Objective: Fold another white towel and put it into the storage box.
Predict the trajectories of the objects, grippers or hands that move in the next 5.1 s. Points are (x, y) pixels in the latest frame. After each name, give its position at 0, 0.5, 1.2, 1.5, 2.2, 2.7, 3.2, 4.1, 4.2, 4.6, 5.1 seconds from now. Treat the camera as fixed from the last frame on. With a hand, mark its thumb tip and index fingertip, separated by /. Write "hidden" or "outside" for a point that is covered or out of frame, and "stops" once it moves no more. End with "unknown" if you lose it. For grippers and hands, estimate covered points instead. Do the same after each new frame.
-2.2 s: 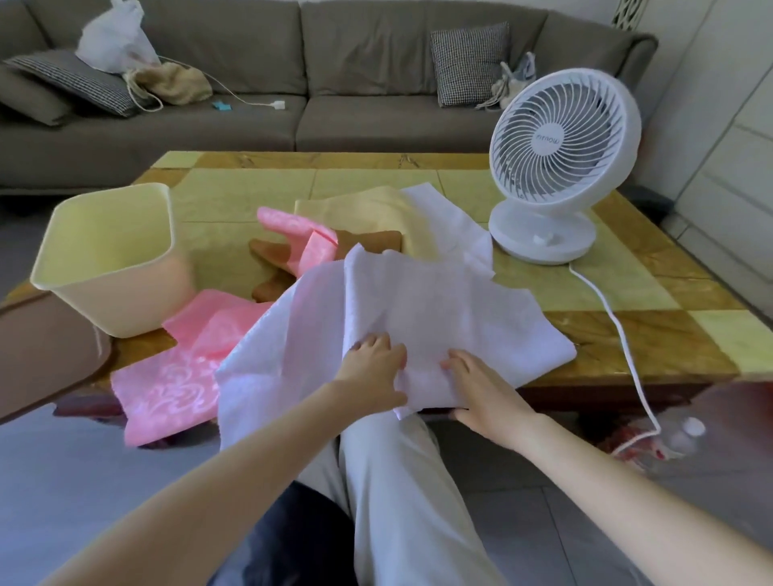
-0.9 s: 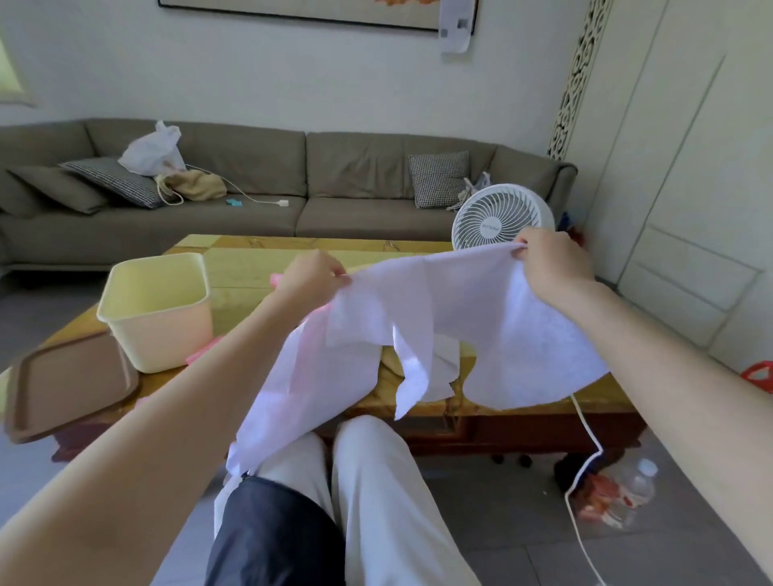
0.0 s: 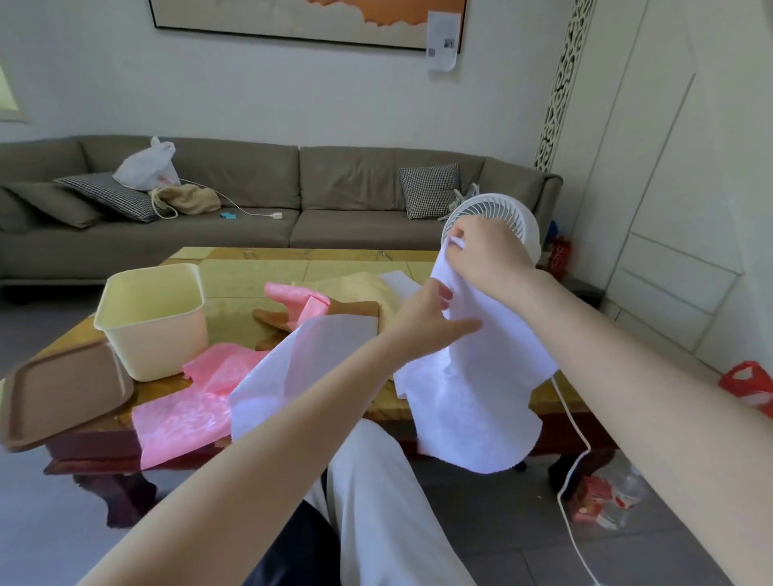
white towel: (477, 369) (452, 322) (390, 271) (400, 243) (371, 373) (367, 385) (361, 389) (362, 381) (360, 384) (371, 380) (384, 397)
left hand: (477, 319)/(453, 305) (354, 264)/(355, 258) (297, 206)/(313, 204) (284, 222)/(309, 218) (281, 414)/(300, 416) (302, 333)/(306, 325) (305, 315)/(302, 318) (400, 354)/(404, 345) (409, 374)/(408, 363) (419, 387)/(418, 373) (417, 356)/(418, 345)
right hand: (456, 236)/(451, 246) (538, 248)/(543, 258) (465, 226)/(462, 231) (460, 227)/(453, 226) (448, 418)/(444, 425) (383, 334)/(379, 327) (353, 319)/(359, 325) (437, 349)/(446, 341) (474, 366)/(489, 360) (504, 380)/(512, 391) (491, 373)/(493, 358)

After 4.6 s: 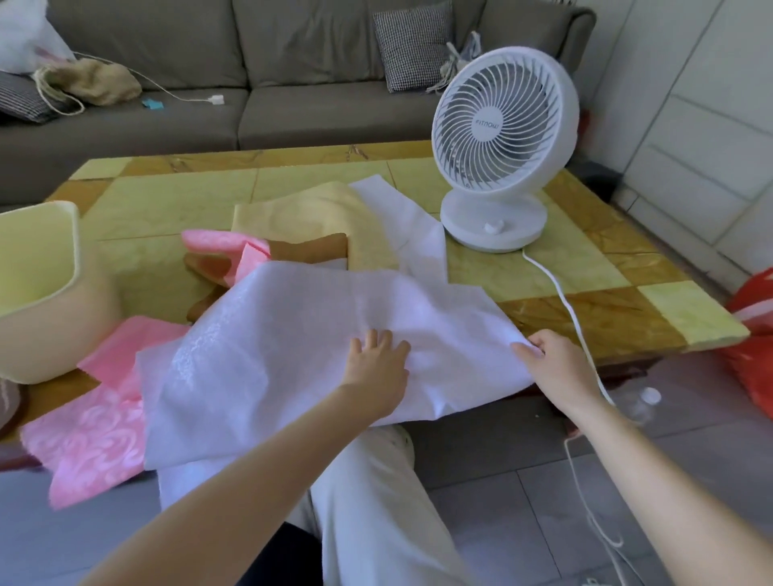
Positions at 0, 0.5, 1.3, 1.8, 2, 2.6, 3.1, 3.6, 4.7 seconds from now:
white towel: (344, 344) (363, 364) (361, 364) (359, 373) (360, 371) (372, 368) (376, 379) (388, 381) (386, 373)
left hand: (406, 361)/(404, 337) (402, 316)/(404, 297) (429, 298)/(438, 253) (427, 324)/(431, 328) (432, 317)/(419, 326) (451, 294)/(450, 264) (403, 314)/(397, 289) (420, 296)/(410, 304) (398, 284)/(394, 286)
right hand: (517, 342)/(527, 356) (499, 330)/(502, 307) (474, 302)/(494, 308) (469, 322)/(477, 324) (480, 294)/(499, 306) (502, 278)/(504, 261) (471, 312)/(487, 284) (527, 310)/(553, 309) (502, 290)/(495, 269)

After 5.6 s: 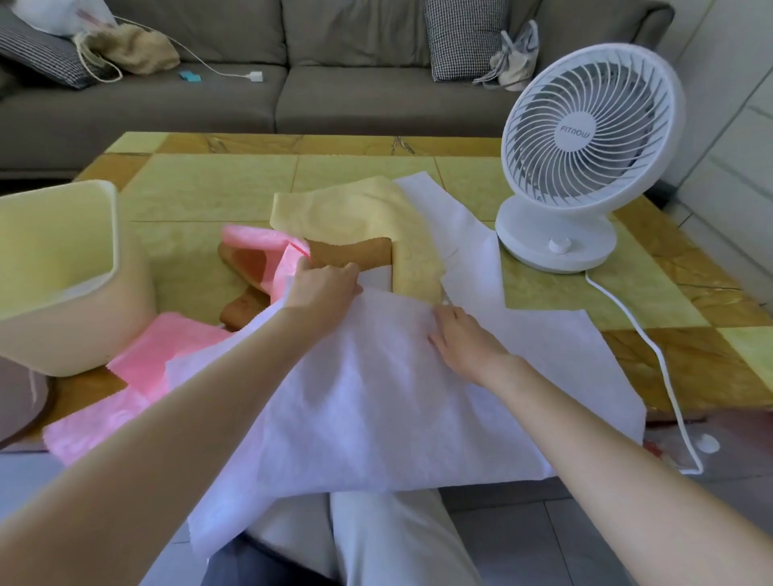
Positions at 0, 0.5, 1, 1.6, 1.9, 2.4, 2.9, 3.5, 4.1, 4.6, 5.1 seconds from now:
white towel: (435, 393) (438, 395) (435, 394) (432, 397) (436, 399) (416, 399) (423, 408) (437, 381) (427, 342) (407, 340) (430, 349)
left hand: (355, 273)/(346, 275) (289, 314)/(269, 292) (287, 317)/(278, 327) (289, 336)/(274, 351) (298, 330)/(276, 333) (244, 383)/(221, 340) (339, 473)/(365, 440) (346, 366)/(355, 351) (342, 297)/(352, 295) (460, 391)/(455, 351) (471, 389)/(462, 360)
right hand: (432, 328)/(437, 308) (377, 362)/(378, 327) (379, 312)/(384, 296) (390, 297)/(399, 315) (399, 305)/(393, 289) (390, 428)/(388, 381) (449, 493)/(427, 451) (580, 414)/(577, 407) (531, 316)/(540, 318) (555, 318)/(579, 292) (618, 343)/(618, 353)

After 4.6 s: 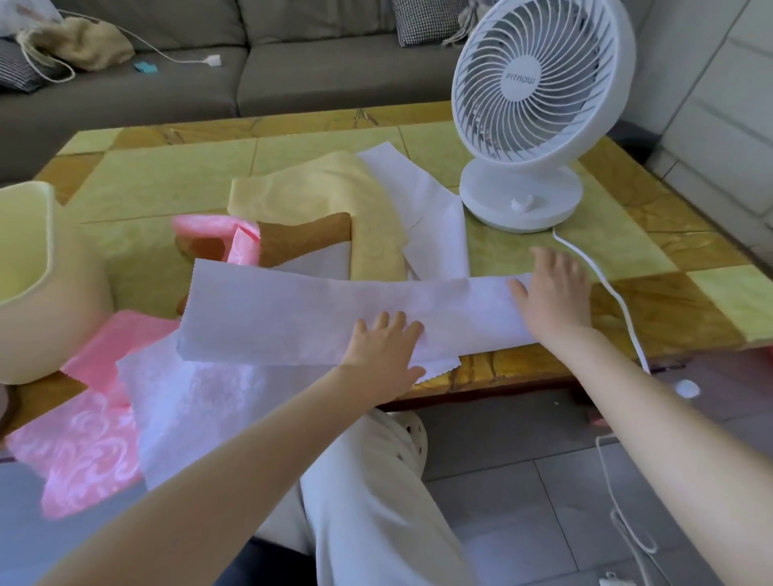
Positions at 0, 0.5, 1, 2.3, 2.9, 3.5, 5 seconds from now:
white towel: (368, 314) (391, 320) (418, 334) (413, 343) (460, 324) (474, 328) (423, 327)
left hand: (422, 359)/(417, 320) (433, 356)/(425, 329) (446, 360)/(446, 339) (261, 327)/(230, 287) (375, 330)/(371, 306) (412, 356)/(402, 341) (379, 287)/(387, 287)
right hand: (515, 277)/(539, 248) (577, 296)/(578, 306) (542, 325)/(537, 298) (317, 386)/(301, 329) (398, 316)/(400, 317) (469, 336)/(477, 325) (400, 328)/(401, 347)

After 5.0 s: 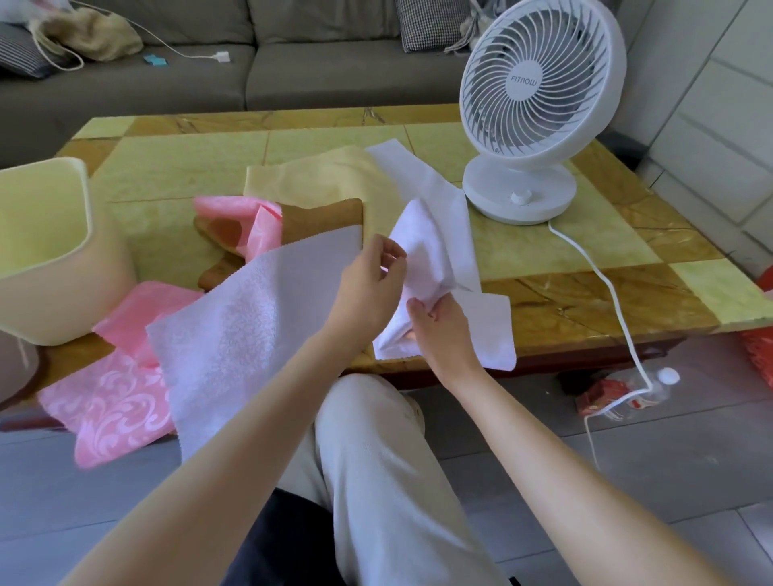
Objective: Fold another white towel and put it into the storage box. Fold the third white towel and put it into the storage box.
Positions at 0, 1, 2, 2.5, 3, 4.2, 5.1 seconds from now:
white towel: (435, 296) (470, 326) (457, 305) (178, 187) outside (50, 228) (50, 228)
white towel: (254, 332) (254, 332) (254, 332) (254, 332) (254, 332) (254, 332) (271, 351)
pale yellow storage box: (54, 251) (54, 251) (54, 251) (54, 251) (75, 256) (58, 245) (27, 226)
left hand: (398, 257)/(405, 258) (433, 361)/(441, 327) (397, 359)/(415, 319) (72, 276)/(70, 233) outside (4, 269)/(22, 264) (232, 296)/(230, 283)
right hand: (412, 300)/(413, 317) (534, 329)/(528, 329) (474, 289)/(502, 261) (202, 151)/(206, 94) outside/(17, 111) (119, 238)/(75, 226) (291, 297)/(297, 261)

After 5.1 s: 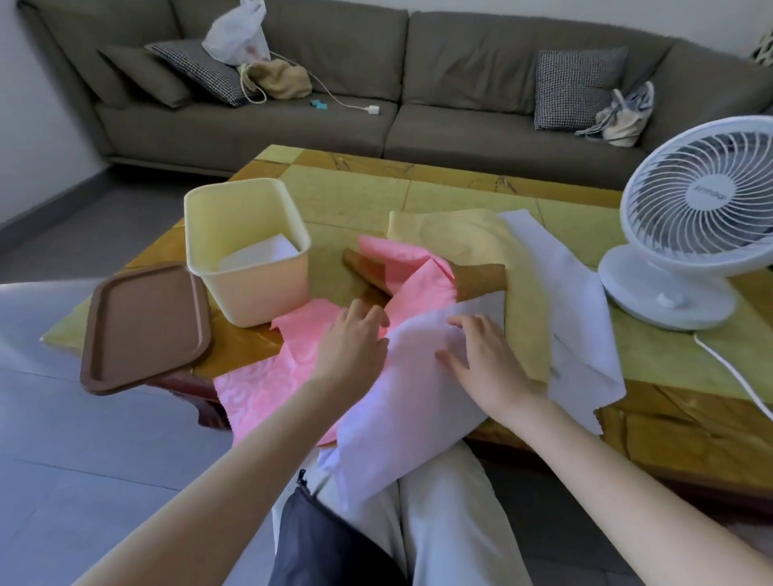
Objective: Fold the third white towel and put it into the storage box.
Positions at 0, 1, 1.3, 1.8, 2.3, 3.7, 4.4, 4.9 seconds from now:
white towel: (411, 393) (387, 292) (373, 284) stops
white towel: (574, 314) (544, 278) (546, 284) (548, 282) (582, 287) (595, 346) (579, 383) (559, 418)
yellow cloth: (483, 244) (491, 241) (497, 242) (497, 245) (508, 245) (512, 265) stops
left hand: (386, 331)/(385, 318) (373, 296)/(371, 279) (401, 293)/(409, 264) (482, 344)/(481, 335) (515, 316)/(509, 316) (533, 325)/(537, 323) (394, 390)/(399, 385) (415, 385)/(435, 346)
right hand: (438, 346)/(448, 314) (467, 332)/(467, 293) (496, 310)/(499, 298) (572, 340)/(588, 327) (516, 325)/(512, 315) (584, 362)/(612, 329) (612, 467)/(595, 481) (564, 451)/(590, 406)

